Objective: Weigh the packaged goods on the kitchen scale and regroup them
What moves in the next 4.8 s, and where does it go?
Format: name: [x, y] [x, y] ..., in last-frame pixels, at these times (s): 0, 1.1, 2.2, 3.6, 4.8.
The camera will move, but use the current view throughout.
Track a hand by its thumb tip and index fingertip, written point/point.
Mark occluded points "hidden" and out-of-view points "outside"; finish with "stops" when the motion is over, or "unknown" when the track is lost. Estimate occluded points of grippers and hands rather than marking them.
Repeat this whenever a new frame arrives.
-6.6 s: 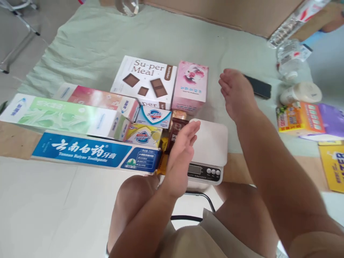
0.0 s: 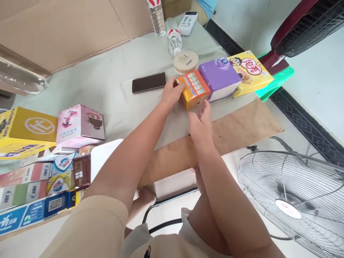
orange box: [193, 89] [102, 165] [94, 170] [45, 122] [61, 125]
right hand: [189, 115]/[201, 99] [117, 170]/[109, 161] [107, 180]/[107, 154] [47, 143]/[53, 121] [64, 152]/[68, 129]

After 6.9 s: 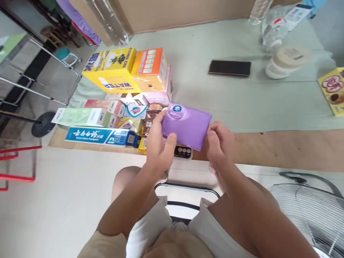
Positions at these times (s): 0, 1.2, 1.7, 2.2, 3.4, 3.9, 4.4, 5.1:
purple tissue pack: [186, 125] [184, 128] [107, 50] [94, 46] stops
yellow cream puff snack box: [333, 90] [333, 90] [333, 90] hidden outside outside [196, 114] [188, 116]
left hand: [173, 135]/[168, 111] [156, 142]/[149, 120] [35, 148]/[62, 113] [27, 138]/[70, 110] outside [337, 107]/[325, 95] [176, 138]/[171, 117] [173, 133]/[165, 114]
right hand: [209, 130]/[207, 135] [179, 150]/[182, 125] [95, 82]/[102, 28] [100, 66]/[90, 23] [343, 116]/outside unknown

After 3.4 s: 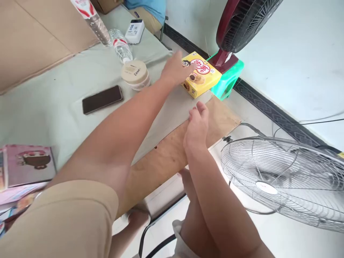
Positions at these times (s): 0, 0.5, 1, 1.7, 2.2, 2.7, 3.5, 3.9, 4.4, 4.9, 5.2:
yellow cream puff snack box: [200, 74] [191, 101] [53, 209] [58, 207] [79, 149] [64, 153] stops
round cream Dove jar: [135, 75] [135, 75] [135, 75] [135, 75] [135, 75] [135, 75] [135, 77] [139, 82] [33, 244] [54, 222] [47, 228]
left hand: [193, 75]/[187, 62] [181, 107]/[170, 100] outside outside outside/[1, 247] outside [134, 90]/[124, 82] [146, 90]/[129, 77] outside [58, 253]/outside outside/[2, 244]

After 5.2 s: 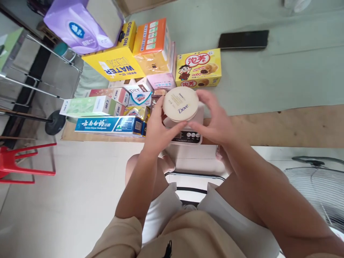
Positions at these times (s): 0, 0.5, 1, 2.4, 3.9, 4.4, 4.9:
round cream Dove jar: [181, 106] [296, 108] [315, 119] [302, 111] outside outside outside
blue Yunnan Baiyao toothpaste box: [109, 125] [109, 125] [109, 125] [109, 125] [109, 125] [109, 125] [102, 129]
left hand: [189, 124]/[168, 95] [320, 134]/[287, 99] [316, 144]/[298, 106] [247, 145]/[241, 139] outside [200, 116]/[197, 120] [57, 128]/[63, 128]
right hand: [183, 127]/[190, 94] [302, 130]/[324, 93] [326, 128]/outside [252, 25]/[273, 4] outside [225, 87]/[234, 66] [129, 136]/[122, 121]

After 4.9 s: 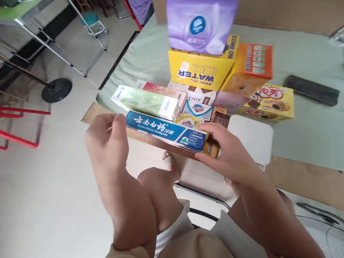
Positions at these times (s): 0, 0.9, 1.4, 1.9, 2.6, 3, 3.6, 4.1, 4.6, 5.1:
blue Yunnan Baiyao toothpaste box: [166, 132] [285, 134] [271, 144] [276, 144] [295, 141] outside outside outside outside outside
left hand: [123, 118]/[124, 118] [252, 131]/[242, 117] [266, 123]/[242, 103] [258, 126]/[235, 101] [271, 121]/[252, 105] outside/[335, 145] outside outside outside outside
right hand: [199, 150]/[195, 131] [313, 157]/[335, 142] [275, 172]/[295, 176] unknown

